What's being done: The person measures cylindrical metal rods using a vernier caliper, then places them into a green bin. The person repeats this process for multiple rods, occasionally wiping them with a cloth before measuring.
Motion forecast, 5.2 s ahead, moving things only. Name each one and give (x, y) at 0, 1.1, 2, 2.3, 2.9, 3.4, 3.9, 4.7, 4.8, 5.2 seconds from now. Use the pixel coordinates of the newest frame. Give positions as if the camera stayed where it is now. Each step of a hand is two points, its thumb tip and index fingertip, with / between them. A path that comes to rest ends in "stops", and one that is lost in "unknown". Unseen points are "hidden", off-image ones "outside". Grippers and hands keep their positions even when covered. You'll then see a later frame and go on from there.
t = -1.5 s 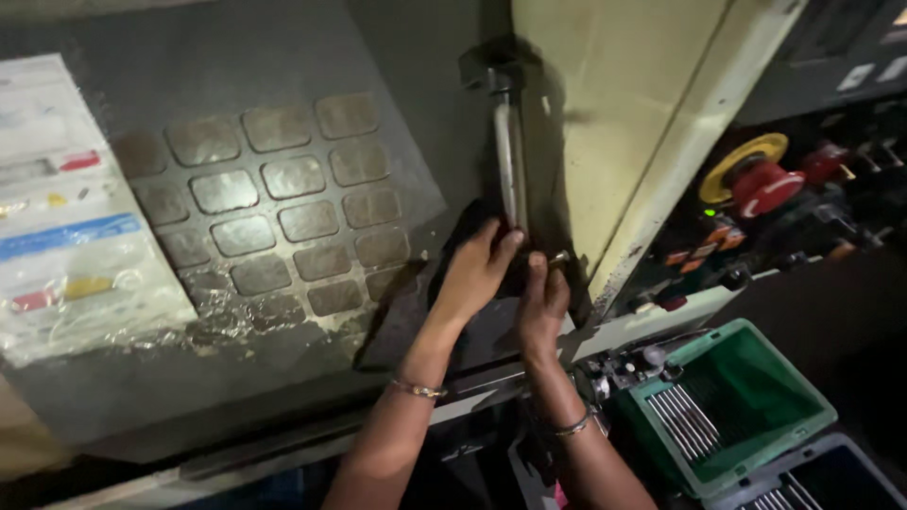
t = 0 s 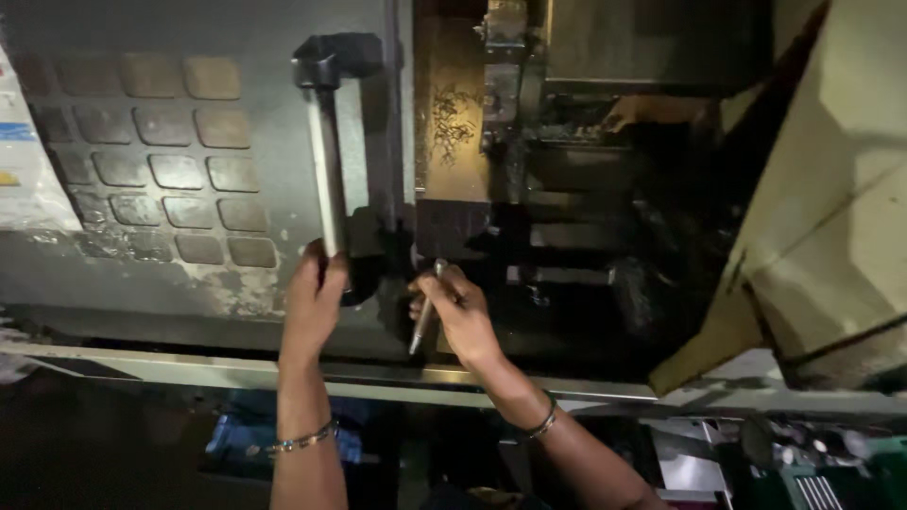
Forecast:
gray sliding machine door: (120, 169) (9, 151) stops
cylindrical metal rod: (427, 307) (444, 252) (407, 150) (432, 152) (407, 161) (393, 157) (413, 161) (419, 164) (421, 163) (407, 167)
cylindrical metal rod: hidden hidden (396, 150) (423, 165) (440, 170) (406, 164) (447, 167) stops
left hand: (338, 255)/(339, 245) (436, 322)/(436, 282) (410, 221)/(402, 201) (383, 218)/(379, 203) (401, 217)/(397, 203) (391, 216)/(388, 205) (404, 223)/(402, 210) stops
right hand: (426, 281)/(419, 285) (458, 254)/(451, 243) (415, 154)/(408, 154) (456, 162)/(443, 164) (445, 154)/(421, 161) (418, 148)/(405, 157) (434, 152)/(418, 166) (440, 159)/(409, 159) (442, 158)/(410, 157) (428, 164)/(413, 171)

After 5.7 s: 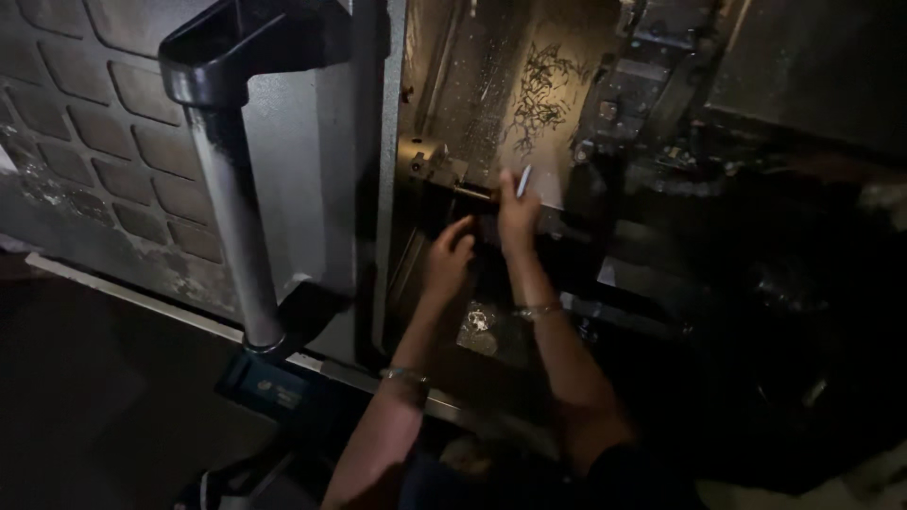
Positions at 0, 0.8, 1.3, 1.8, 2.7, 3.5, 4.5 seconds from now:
gray sliding machine door: (35, 113) (35, 113) (35, 113) (35, 113) (35, 113) (218, 143) (570, 248)
cylindrical metal rod: (522, 184) (575, 74) (579, 69) (532, 141) hidden (469, 286) outside
left hand: (470, 236)/(469, 217) (530, 57)/(529, 32) (520, 58)/(516, 39) (495, 76)/(499, 48) (371, 217)/(375, 188) (429, 242)/(404, 207) (802, 398)/(794, 334)
right hand: (506, 172)/(500, 175) (601, 16)/(590, 16) (584, 21)/(573, 27) (526, 103)/(506, 112) (392, 294)/(385, 273) (447, 280)/(443, 272) outside

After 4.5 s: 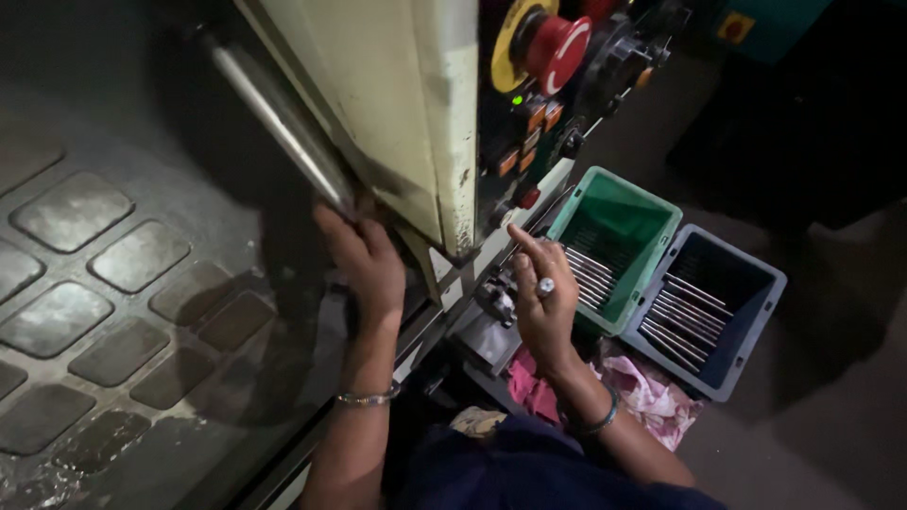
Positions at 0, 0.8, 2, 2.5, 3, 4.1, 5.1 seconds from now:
gray sliding machine door: (50, 320) (211, 332) stops
cylindrical metal rod: (546, 288) (541, 286) (520, 356) (511, 352) (569, 349) (561, 255) (553, 271)
left hand: (365, 212)/(322, 182) (451, 293)/(429, 252) (516, 353)/(520, 332) (517, 349)/(523, 329) (579, 342)/(584, 327) (566, 276)/(564, 262) (542, 256)/(545, 259)
right hand: (520, 257)/(515, 227) (512, 264)/(514, 238) (504, 363)/(495, 338) (505, 370)/(493, 343) (565, 348)/(550, 335) (569, 274)/(571, 266) (565, 269)/(565, 270)

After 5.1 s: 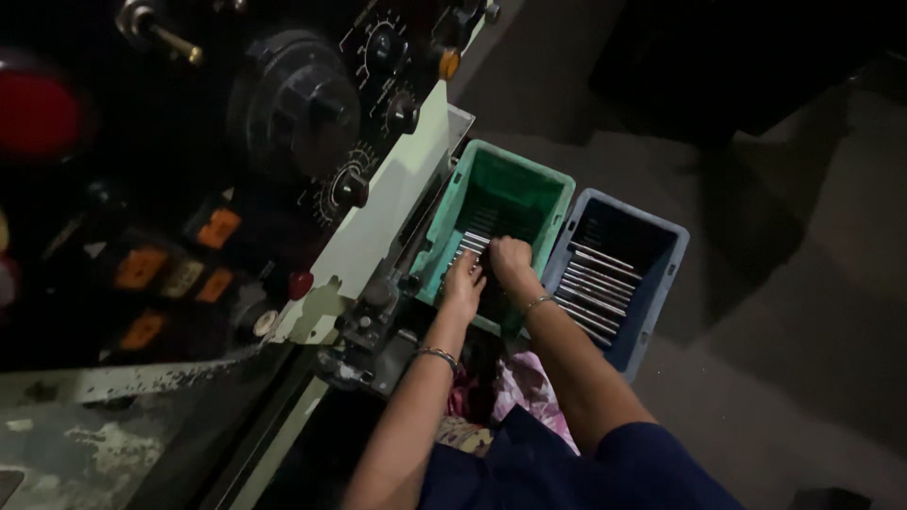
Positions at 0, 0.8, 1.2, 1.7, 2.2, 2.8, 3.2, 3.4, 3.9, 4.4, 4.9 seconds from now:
cylindrical metal rod: hidden hidden (599, 265) (593, 275) (593, 299) (587, 321) (438, 386) (393, 439) (374, 481) (407, 438) (416, 430)
left hand: (465, 247)/(473, 246) (557, 283)/(563, 282) (562, 304)/(562, 297) (567, 306)/(568, 296) (562, 303)/(558, 281) (561, 351)/(557, 336) (419, 427)/(419, 409) (371, 482)/(370, 462) outside/(366, 494) (409, 477)/(394, 466) (423, 461)/(414, 446)
right hand: (496, 251)/(497, 252) (595, 308)/(587, 292) (604, 288)/(611, 268) (610, 282)/(610, 278) (585, 297)/(592, 294) (599, 309)/(588, 305) (450, 374)/(444, 364) (407, 418)/(400, 405) (377, 477)/(374, 465) (413, 435)/(402, 420) (422, 431)/(412, 415)

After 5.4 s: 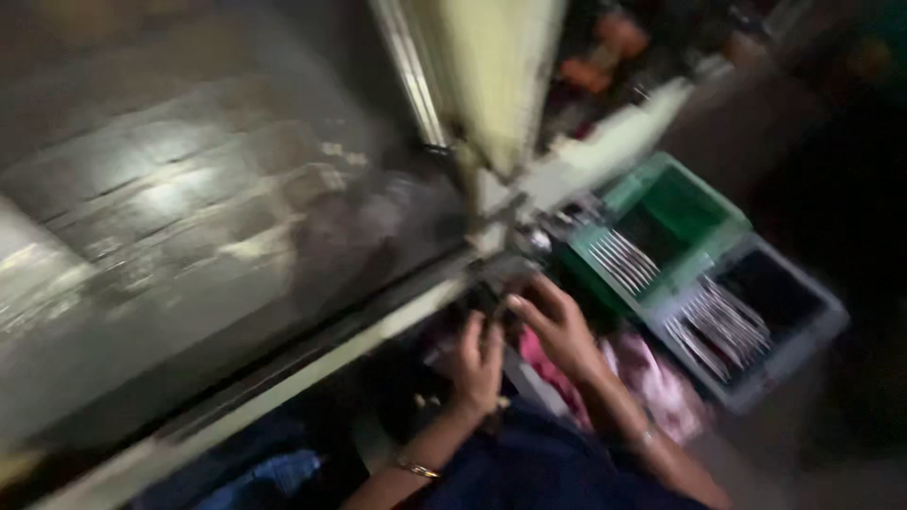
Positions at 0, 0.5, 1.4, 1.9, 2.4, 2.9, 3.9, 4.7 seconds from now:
cylindrical metal rod: (505, 300) (618, 312) (594, 307) (600, 288) (608, 263) (604, 258) (595, 248) (588, 251)
pink and white cloth: (652, 385) (652, 385) (644, 348) (603, 283) (643, 268) (594, 262) (585, 278) (598, 285)
left hand: (496, 325)/(482, 308) (592, 326)/(591, 321) (596, 308)/(597, 299) (609, 305)/(607, 292) (589, 293)/(597, 296) (602, 314)/(610, 290) (592, 272)/(583, 251) (585, 261)/(593, 244)
right hand: (513, 302)/(509, 292) (616, 316)/(615, 304) (624, 302)/(629, 295) (619, 269)/(639, 262) (687, 249)/(663, 242) (620, 257)/(621, 244) (595, 269)/(583, 264) (608, 274)/(593, 270)

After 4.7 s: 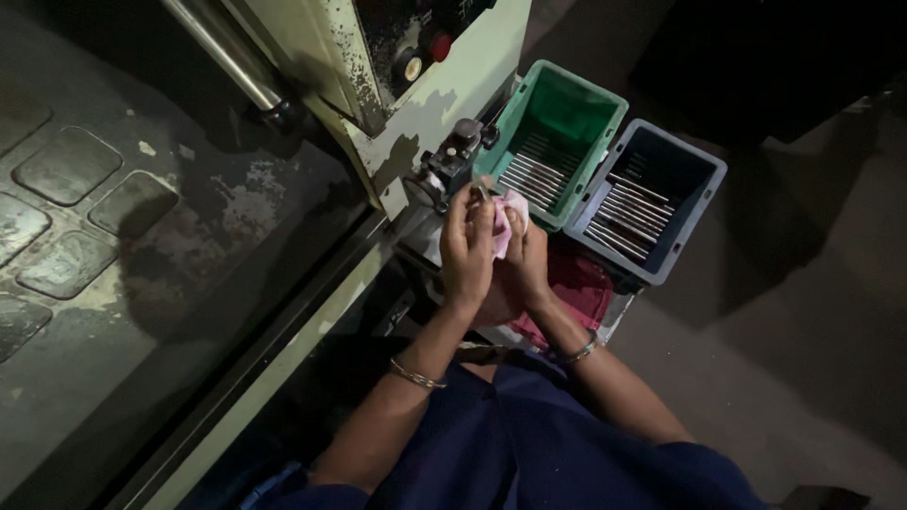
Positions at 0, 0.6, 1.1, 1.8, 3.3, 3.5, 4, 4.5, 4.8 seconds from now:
cylindrical metal rod: (483, 195) (489, 234) (445, 200) (500, 223) (381, 297) (349, 315) (346, 291) (336, 268) (326, 250)
pink and white cloth: (506, 227) (494, 233) (479, 280) (495, 288) (495, 288) (495, 288) (495, 288) (495, 288) hidden
left hand: (480, 205)/(484, 187) (475, 197)/(491, 188) (406, 154)/(430, 154) (495, 192)/(511, 177) (383, 321)/(381, 307) (355, 343)/(344, 328) (348, 318)/(341, 305) (329, 292)/(314, 270) (307, 279)/(303, 258)
right hand: (510, 212)/(497, 213) (496, 213)/(481, 214) (479, 265)/(475, 251) (513, 236)/(521, 207) (391, 299)/(384, 293) (356, 321)/(345, 312) (354, 292)/(348, 287) (361, 262)/(346, 243) (336, 249)/(327, 232)

